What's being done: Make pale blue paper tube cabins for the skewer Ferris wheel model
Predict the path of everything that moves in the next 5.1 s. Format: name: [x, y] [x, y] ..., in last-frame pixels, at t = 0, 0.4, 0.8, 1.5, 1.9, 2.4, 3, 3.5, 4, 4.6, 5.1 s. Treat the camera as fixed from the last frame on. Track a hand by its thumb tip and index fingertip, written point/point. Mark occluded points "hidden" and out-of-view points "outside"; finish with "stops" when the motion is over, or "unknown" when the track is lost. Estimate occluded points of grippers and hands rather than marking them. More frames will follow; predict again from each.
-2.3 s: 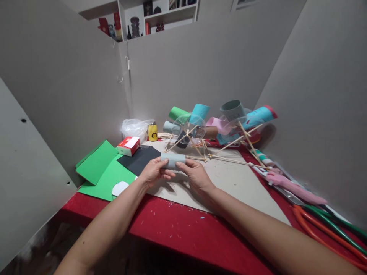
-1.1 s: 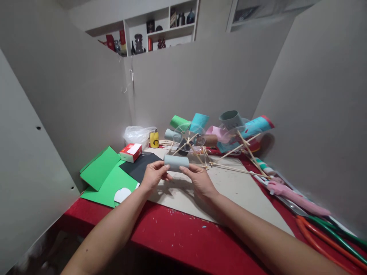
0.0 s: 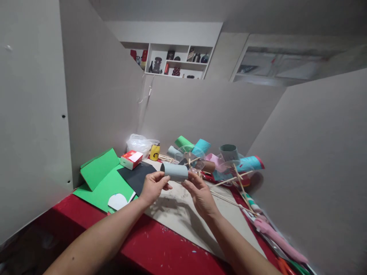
pale blue paper tube: [175, 172] [178, 178] [178, 182] [178, 185] [180, 185] [186, 189] [181, 195] [179, 196] [180, 194] [180, 180] [178, 181]
left hand: [172, 177]/[171, 179] [175, 180]/[172, 182] [175, 182]/[172, 184] [173, 184]/[170, 186] [173, 184]/[172, 187] [165, 180]/[167, 181] [166, 182]/[169, 183] [167, 182]/[170, 184] [168, 182]/[171, 184] [177, 183]/[175, 182] [177, 182]/[176, 186]
right hand: [185, 181]/[186, 172] [183, 182]/[181, 179] [183, 183]/[181, 182] [181, 185]/[180, 183] [182, 185]/[183, 183] [191, 186]/[192, 185] [184, 196]/[190, 199] [181, 197]/[185, 200] [181, 191]/[187, 196] [183, 179]/[182, 178] [181, 182]/[180, 180]

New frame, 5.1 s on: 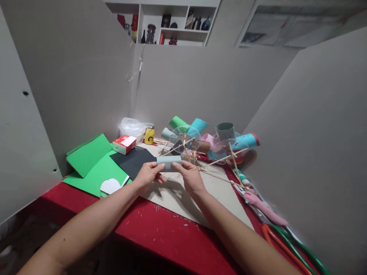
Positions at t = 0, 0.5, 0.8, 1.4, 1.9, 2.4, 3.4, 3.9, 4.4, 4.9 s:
pale blue paper tube: [169, 163] [170, 164] [170, 164] [170, 165] [170, 165] [166, 159] [159, 145] [169, 154] [172, 162] [173, 163]
left hand: [169, 164]/[168, 168] [168, 164]/[168, 166] [167, 164]/[165, 166] [166, 165]/[164, 167] [166, 162]/[167, 166] [160, 157]/[160, 160] [150, 146]/[148, 147] [164, 158]/[162, 159] [166, 161]/[164, 165] [164, 158]/[162, 159]
right hand: [173, 164]/[172, 162] [173, 164]/[172, 163] [174, 164]/[173, 163] [174, 164]/[173, 164] [174, 163]/[173, 165] [188, 157]/[180, 160] [195, 154]/[185, 157] [180, 159]/[178, 158] [176, 162]/[173, 162] [177, 161]/[173, 163]

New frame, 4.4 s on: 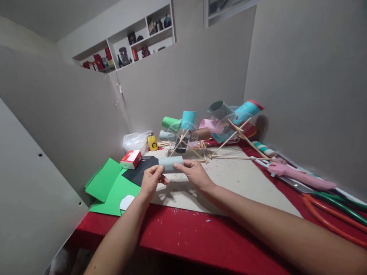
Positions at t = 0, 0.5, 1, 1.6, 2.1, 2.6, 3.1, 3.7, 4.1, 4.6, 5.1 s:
pale blue paper tube: [171, 165] [173, 165] [170, 165] [170, 166] [159, 159] [153, 159] [156, 158] [166, 163] [162, 164] [166, 167] [167, 167]
left hand: [164, 166]/[166, 170] [162, 164]/[163, 165] [165, 166]/[164, 170] [167, 168]/[167, 169] [152, 161]/[151, 163] [143, 161]/[143, 164] [153, 162]/[153, 162] [161, 167]/[163, 168] [159, 165]/[160, 168] [162, 169]/[165, 172] [163, 169]/[165, 174]
right hand: [173, 164]/[172, 165] [174, 163]/[174, 165] [173, 164]/[172, 168] [174, 164]/[173, 169] [185, 152]/[181, 158] [183, 154]/[179, 160] [177, 160]/[177, 159] [175, 162]/[177, 158] [175, 163]/[176, 162] [171, 168]/[175, 171] [172, 167]/[176, 172]

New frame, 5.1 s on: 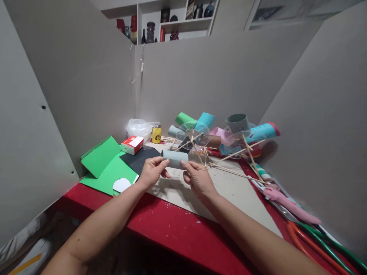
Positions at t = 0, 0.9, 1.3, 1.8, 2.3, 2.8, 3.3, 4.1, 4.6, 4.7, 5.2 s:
pale blue paper tube: [175, 160] [179, 157] [176, 159] [178, 157] [180, 167] [179, 172] [181, 169] [174, 155] [170, 159] [171, 158] [171, 152]
left hand: [172, 160]/[171, 166] [163, 155]/[165, 155] [172, 160]/[171, 164] [166, 156]/[167, 159] [162, 156]/[163, 156] [175, 175]/[177, 157] [176, 175]/[173, 157] [177, 162]/[169, 155] [174, 162]/[167, 160] [175, 163]/[166, 159] [166, 159]/[159, 156]
right hand: [181, 161]/[182, 167] [186, 158]/[189, 162] [183, 161]/[184, 163] [183, 161]/[186, 168] [185, 171]/[186, 176] [184, 176]/[185, 181] [186, 170]/[187, 175] [180, 153]/[181, 156] [174, 155]/[174, 159] [174, 155]/[175, 159] [176, 150]/[176, 154]

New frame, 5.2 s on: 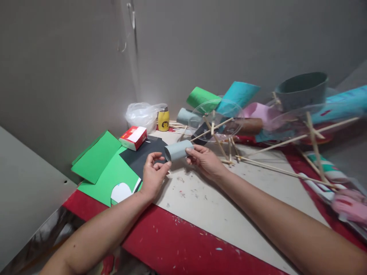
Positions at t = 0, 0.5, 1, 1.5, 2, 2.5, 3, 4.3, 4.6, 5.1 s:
pale blue paper tube: [179, 151] [175, 155] [176, 157] [175, 157] [176, 156] [175, 157] [174, 157] [176, 157] [175, 155] [171, 154]
left hand: [172, 163]/[162, 156] [175, 161]/[174, 162] [171, 158]/[170, 161] [170, 158]/[166, 159] [169, 157]/[166, 157] [169, 157]/[167, 159] [167, 156]/[164, 161] [170, 159]/[169, 162] [171, 158]/[171, 161] [166, 154]/[162, 159]
right hand: [186, 149]/[186, 152] [182, 154]/[182, 156] [180, 157]/[179, 158] [180, 155]/[179, 158] [181, 156]/[179, 158] [178, 159]/[177, 159] [177, 161]/[176, 163] [180, 156]/[179, 160] [179, 155]/[179, 160] [179, 157]/[177, 157]

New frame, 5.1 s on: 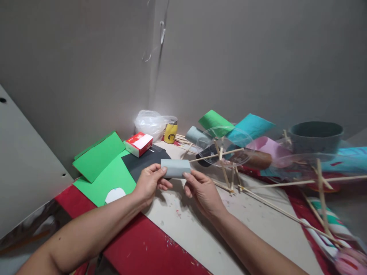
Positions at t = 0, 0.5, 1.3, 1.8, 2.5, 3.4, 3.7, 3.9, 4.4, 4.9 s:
pale blue paper tube: [175, 169] [169, 160] [173, 167] [180, 168] [181, 172] [174, 162] [170, 165] [171, 167] [172, 168] [181, 172]
left hand: [170, 167]/[165, 172] [157, 160]/[156, 161] [162, 165]/[161, 167] [174, 171]/[171, 174] [175, 174]/[175, 174] [160, 162]/[160, 162] [160, 165]/[160, 164] [161, 167]/[162, 166] [160, 168]/[162, 169] [171, 170]/[169, 173]
right hand: [183, 174]/[180, 173] [198, 166]/[193, 165] [184, 175]/[183, 167] [187, 170]/[183, 172] [186, 173]/[183, 174] [196, 168]/[193, 162] [188, 178]/[195, 160] [183, 183]/[201, 160] [188, 182]/[191, 169] [190, 176]/[187, 179]

